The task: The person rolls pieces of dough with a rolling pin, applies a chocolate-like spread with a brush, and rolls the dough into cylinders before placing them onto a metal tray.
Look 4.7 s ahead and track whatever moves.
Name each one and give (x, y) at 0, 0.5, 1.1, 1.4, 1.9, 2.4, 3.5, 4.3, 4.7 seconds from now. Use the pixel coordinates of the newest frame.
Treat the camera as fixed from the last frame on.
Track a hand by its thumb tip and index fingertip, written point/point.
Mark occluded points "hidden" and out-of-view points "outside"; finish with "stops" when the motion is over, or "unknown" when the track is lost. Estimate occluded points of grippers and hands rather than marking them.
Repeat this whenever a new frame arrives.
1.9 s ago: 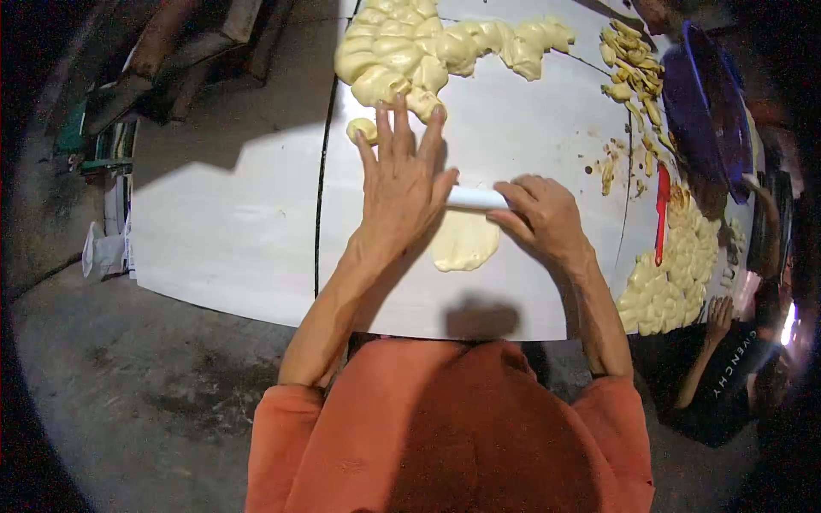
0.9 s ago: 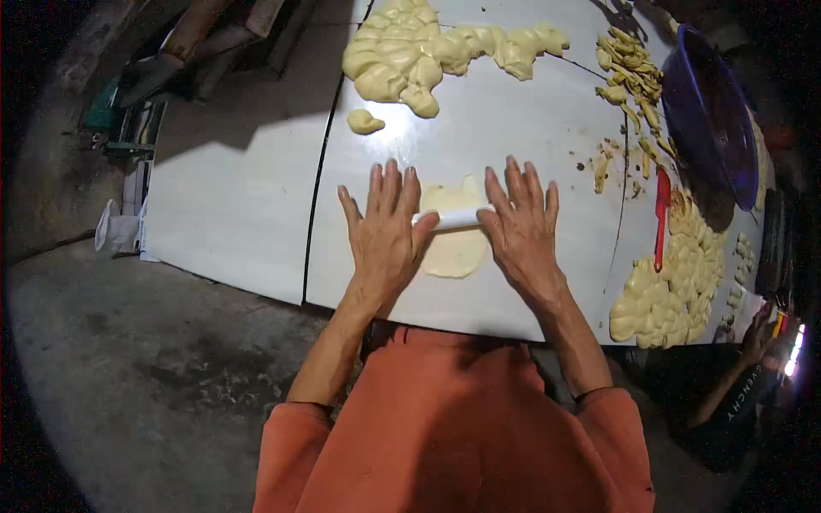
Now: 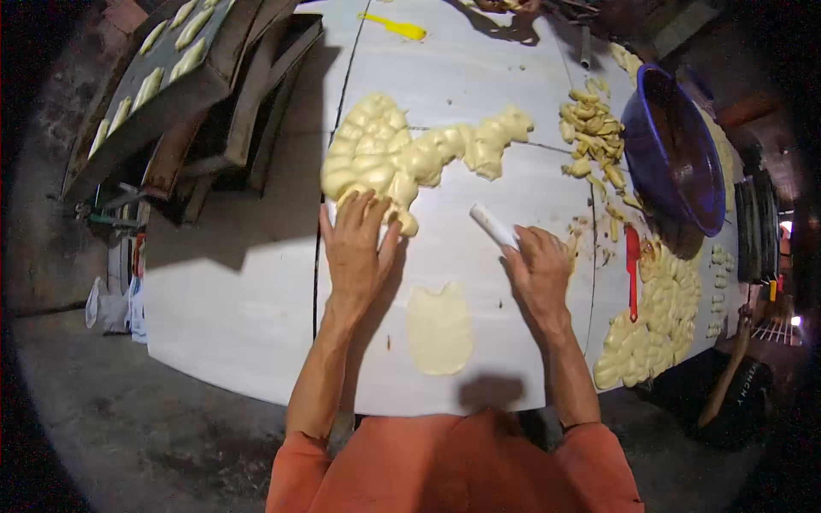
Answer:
white rolling pin: (511, 241) (537, 238) stops
piece of pale dough: (514, 123) (512, 122) (540, 136) (608, 176) (541, 339) (533, 336) (532, 328) stops
left hand: (395, 224)/(385, 201) (481, 158)/(476, 135) (513, 135)/(508, 112) (510, 132)/(503, 108) (517, 254)/(514, 221) (506, 338)/(505, 316) (509, 318)/(512, 314) (438, 385)/(438, 379) (310, 439)/(301, 448)
right hand: (507, 249)/(519, 228) (519, 120)/(530, 110) (537, 137)/(535, 133) (611, 194)/(606, 179) (538, 342)/(535, 329) (529, 325)/(521, 310) (531, 329)/(529, 314) (546, 319)/(540, 298) (542, 316)/(537, 304)

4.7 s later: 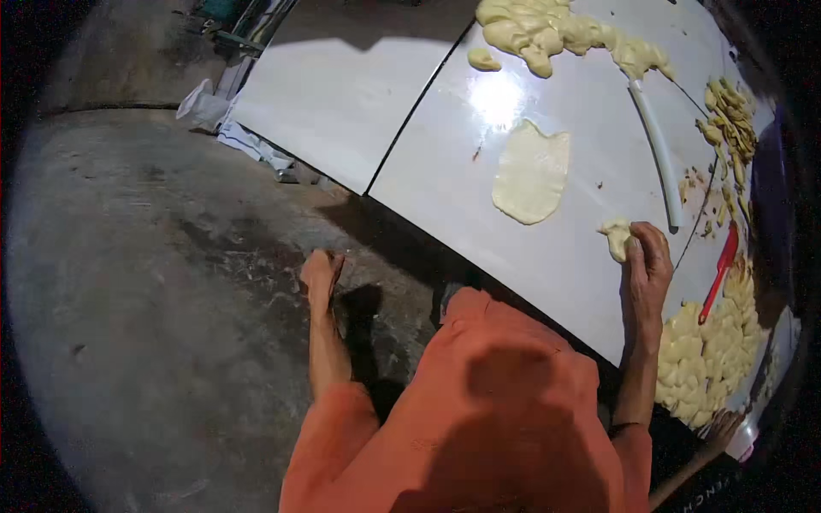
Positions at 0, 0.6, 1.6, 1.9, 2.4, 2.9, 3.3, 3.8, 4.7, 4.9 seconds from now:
white rolling pin: (659, 154) (659, 154) (682, 180) (618, 235) (638, 188) (608, 277) (606, 256) (623, 203) (695, 174) (695, 174)
piece of pale dough: (617, 239) (620, 228) (620, 240) (613, 242) (626, 226) (618, 238) (616, 235) (618, 232) (623, 236) (620, 220)
left hand: (338, 257)/(324, 263) (597, 298)/(613, 238) (591, 280)/(609, 222) (595, 233)/(595, 187) (629, 155)/(628, 107) (591, 281)/(604, 234) (593, 261)/(595, 211) (627, 141)/(618, 98) (622, 228)/(630, 173) (600, 290)/(613, 229)
right hand: (633, 242)/(633, 229) (599, 283)/(621, 227) (682, 224)/(696, 202) (626, 243)/(643, 212) (647, 207)/(661, 181) (606, 295)/(629, 262) (615, 268)/(632, 234) (654, 162)/(674, 144) (618, 217)/(641, 179) (603, 280)/(634, 231)

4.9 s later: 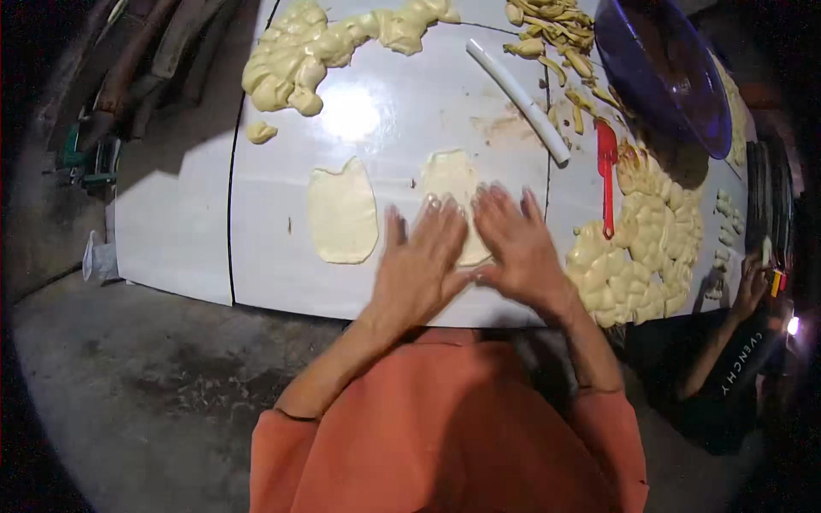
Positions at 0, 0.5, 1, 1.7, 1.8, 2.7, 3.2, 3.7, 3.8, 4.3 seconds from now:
red spatula brush: (607, 176) (611, 172) (692, 131) (659, 104) (664, 105) (511, 223) (499, 219) (500, 236) (509, 230) (640, 125)
left hand: (474, 274)/(455, 212) (472, 311)/(460, 256) (457, 305)/(439, 259) (450, 306)/(436, 265) (451, 305)/(438, 264) (460, 296)/(446, 258) (466, 293)/(453, 255) (464, 293)/(453, 255) (464, 293)/(454, 256) (451, 298)/(447, 270)
right hand: (469, 266)/(477, 200) (605, 181)/(620, 170) (692, 149)/(690, 140) (663, 103)/(658, 103) (666, 100)/(662, 108) (532, 227)/(525, 212) (518, 234)/(515, 214) (520, 250)/(521, 236) (523, 242)/(525, 228) (652, 137)/(643, 132)

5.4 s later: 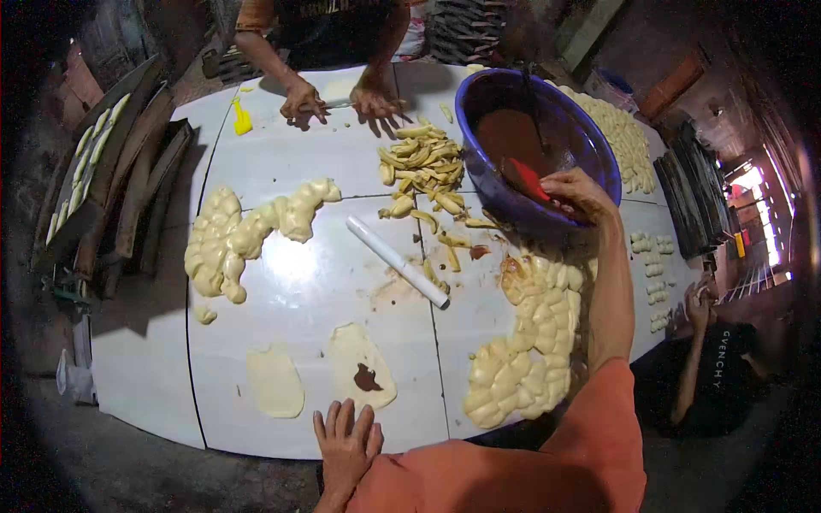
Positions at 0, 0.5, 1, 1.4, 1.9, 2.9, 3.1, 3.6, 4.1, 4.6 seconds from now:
red spatula brush: (539, 190) (358, 351) (303, 394) (311, 397) (351, 355) (509, 267) (495, 279) (495, 286) (496, 292) (497, 298)
banana slice: hidden hidden hidden hidden hidden hidden hidden (453, 200) (458, 237) (385, 377)
left hand: (372, 431)/(365, 412) (339, 431)/(316, 410) (332, 432)/(301, 400) (320, 425)/(289, 386) (306, 430)/(282, 397) (296, 434)/(284, 414) (296, 436)/(286, 420) (286, 436)/(272, 418) (281, 430)/(270, 412) (295, 424)/(283, 408)
right hand: (538, 183)/(535, 189) (381, 339)/(380, 327) (319, 397)/(328, 388) (326, 401)/(335, 391) (374, 356)/(378, 351) (513, 274)/(524, 266) (505, 268)/(518, 258) (449, 202)/(455, 193) (455, 246)/(458, 244) (393, 382)/(390, 369)

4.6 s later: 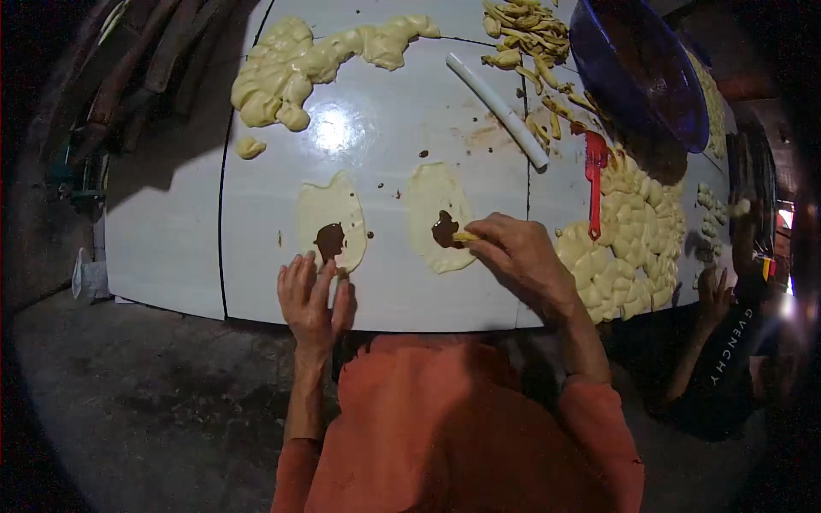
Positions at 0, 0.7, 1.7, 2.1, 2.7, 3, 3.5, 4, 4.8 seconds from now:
piece of pale dough: (440, 217) (439, 216) (435, 209) (436, 203) (438, 202) (437, 200) (434, 194) (430, 184) (428, 174)
banana slice: (467, 236) (443, 239) hidden hidden hidden hidden hidden hidden hidden
left hand: (343, 285)/(334, 263) (435, 278)/(437, 263) (429, 249)/(424, 235) (419, 235)/(416, 218) (415, 236)/(422, 213) (415, 225)/(419, 207) (419, 217)/(421, 200) (411, 204)/(414, 187) (412, 185)/(413, 167)
right hand: (476, 243)/(473, 228) (467, 258)/(464, 242) (457, 238)/(458, 224) (461, 227)/(455, 207) (468, 224)/(466, 203) (467, 201)/(467, 187) (454, 218)/(447, 194) (453, 203)/(445, 174) (448, 184)/(438, 161)

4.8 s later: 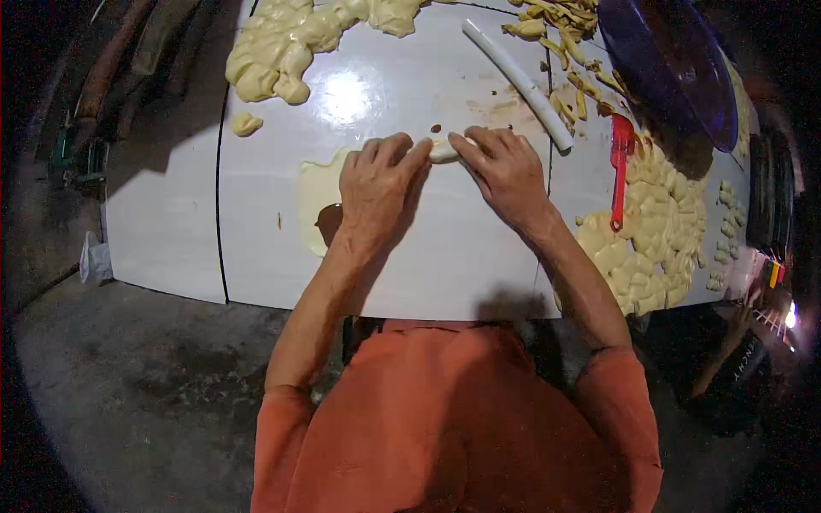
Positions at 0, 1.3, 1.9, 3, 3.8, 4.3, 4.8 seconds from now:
piece of pale dough: (443, 150) (476, 214) stops
banana slice: hidden (552, 53) (521, 84) (350, 229) hidden hidden hidden
left hand: (424, 162)/(426, 142) (378, 252)/(376, 224) (324, 270)/(309, 250) (328, 253)/(324, 241) (327, 230)/(322, 216) (331, 242)/(328, 222) (318, 216)/(314, 201)
right hand: (464, 161)/(454, 136) (549, 63)/(559, 62) (524, 96)/(526, 92) (375, 251)/(375, 239) (357, 231)/(363, 218) (368, 235)/(362, 214) (376, 187)/(387, 172)

